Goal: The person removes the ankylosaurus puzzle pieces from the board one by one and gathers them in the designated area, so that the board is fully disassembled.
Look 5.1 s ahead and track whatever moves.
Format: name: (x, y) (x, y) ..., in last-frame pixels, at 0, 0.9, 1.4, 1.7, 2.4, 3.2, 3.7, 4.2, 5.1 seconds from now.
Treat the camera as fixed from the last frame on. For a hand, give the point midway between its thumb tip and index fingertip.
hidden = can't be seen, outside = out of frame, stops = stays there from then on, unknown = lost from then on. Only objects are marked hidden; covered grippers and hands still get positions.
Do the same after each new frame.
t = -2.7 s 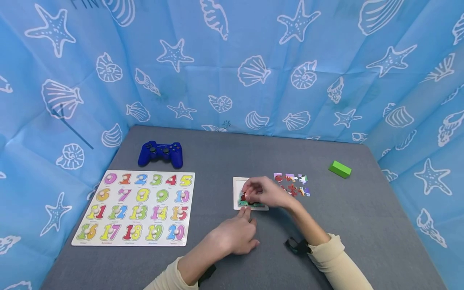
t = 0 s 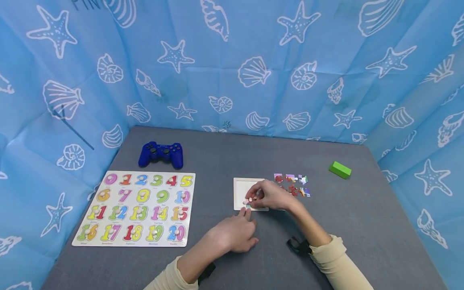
red, white and teal edge jigsaw piece: (249, 202) (249, 202) (260, 203) (274, 204) (295, 207) stops
teal corner jigsaw piece: (261, 203) (261, 203) (261, 203) (261, 203) (261, 203) (261, 203) (260, 203) (260, 202) (278, 203)
right hand: (254, 204) (256, 201) (266, 202) (280, 202) (300, 204) (291, 203) (268, 203) (266, 202) (286, 202)

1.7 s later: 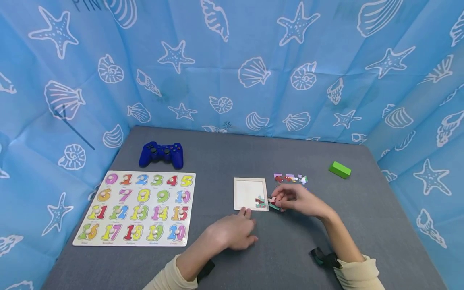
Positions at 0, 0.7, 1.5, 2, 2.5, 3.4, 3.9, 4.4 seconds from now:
red, white and teal edge jigsaw piece: (274, 204) (295, 206) stops
teal corner jigsaw piece: (260, 202) (260, 202) (260, 202) (260, 203) (260, 201) (278, 203) (304, 202) (309, 207)
right hand: (280, 202) (300, 204) (291, 203) (268, 203) (266, 202) (286, 202) (310, 200) (314, 203)

